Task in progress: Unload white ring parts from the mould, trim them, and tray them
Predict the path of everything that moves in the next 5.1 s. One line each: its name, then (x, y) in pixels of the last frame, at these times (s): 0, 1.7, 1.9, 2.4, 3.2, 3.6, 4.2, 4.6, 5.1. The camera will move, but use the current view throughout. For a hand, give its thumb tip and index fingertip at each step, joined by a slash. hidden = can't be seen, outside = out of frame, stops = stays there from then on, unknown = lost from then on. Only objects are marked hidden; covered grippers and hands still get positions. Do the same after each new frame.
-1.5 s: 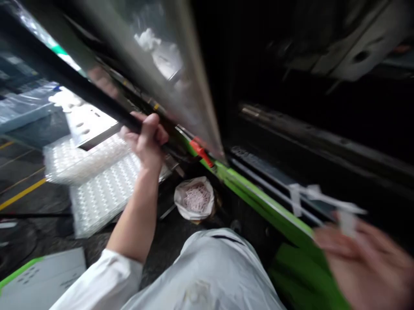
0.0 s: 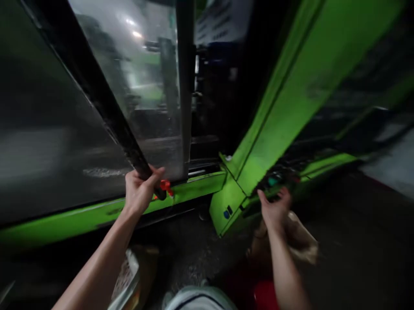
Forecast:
sliding machine door with window and black handle: (97, 99) (112, 111) (114, 115) (165, 124) stops
left hand: (166, 169)/(158, 180) (250, 164)/(240, 167) (251, 162)/(239, 167) unknown

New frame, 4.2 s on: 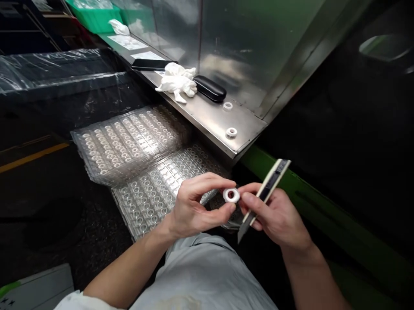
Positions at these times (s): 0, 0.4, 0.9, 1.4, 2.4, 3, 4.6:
white flanged ring part: (231, 195) (235, 201) (226, 200) (218, 208) (226, 215) (258, 221) (208, 195)
cream and black utility knife: (264, 198) (259, 216) (256, 214) (289, 226) (315, 232) (325, 259) (240, 216)
left hand: (233, 207)/(237, 186) (238, 215)/(240, 189) (230, 216)/(229, 190) (225, 224)/(225, 200) (229, 225)/(235, 210) (261, 236)/(262, 217) (216, 211)/(209, 187)
right hand: (242, 195)/(235, 199) (245, 199)/(239, 209) (250, 203)/(243, 209) (251, 212)/(257, 206) (258, 214)/(261, 211) (318, 246)/(312, 248) (225, 224)/(225, 241)

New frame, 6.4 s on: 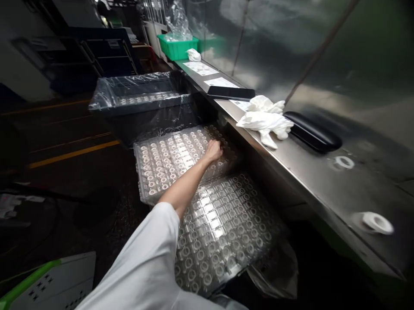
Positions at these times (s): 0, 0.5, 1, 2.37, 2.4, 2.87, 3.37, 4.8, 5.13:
white flanged ring part: (376, 223) (376, 223) (376, 223) hidden hidden hidden hidden outside outside
left hand: (224, 149)/(221, 147) (233, 143)/(228, 143) (364, 235)/(357, 200) unknown

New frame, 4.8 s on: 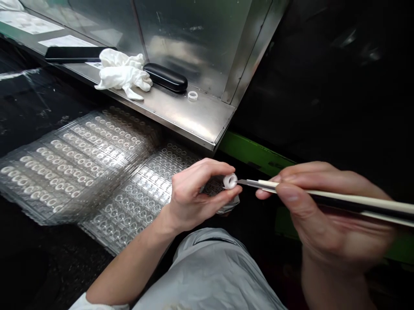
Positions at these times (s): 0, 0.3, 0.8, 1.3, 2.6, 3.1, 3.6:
white flanged ring part: (230, 181) (228, 180) (231, 180) (226, 166) (144, 175) (128, 135) hidden
cream and black utility knife: (333, 201) (327, 203) (325, 199) (314, 188) hidden (209, 105) (209, 105)
left hand: (236, 192)/(237, 173) (235, 190)/(234, 172) (238, 184)/(242, 174) (219, 162)/(229, 163) (158, 179)/(147, 167) (129, 136)/(125, 131) (139, 127)/(134, 126)
right hand: (272, 191)/(281, 189) (260, 190)/(269, 185) (263, 181)/(271, 183) (300, 175)/(300, 178) unknown

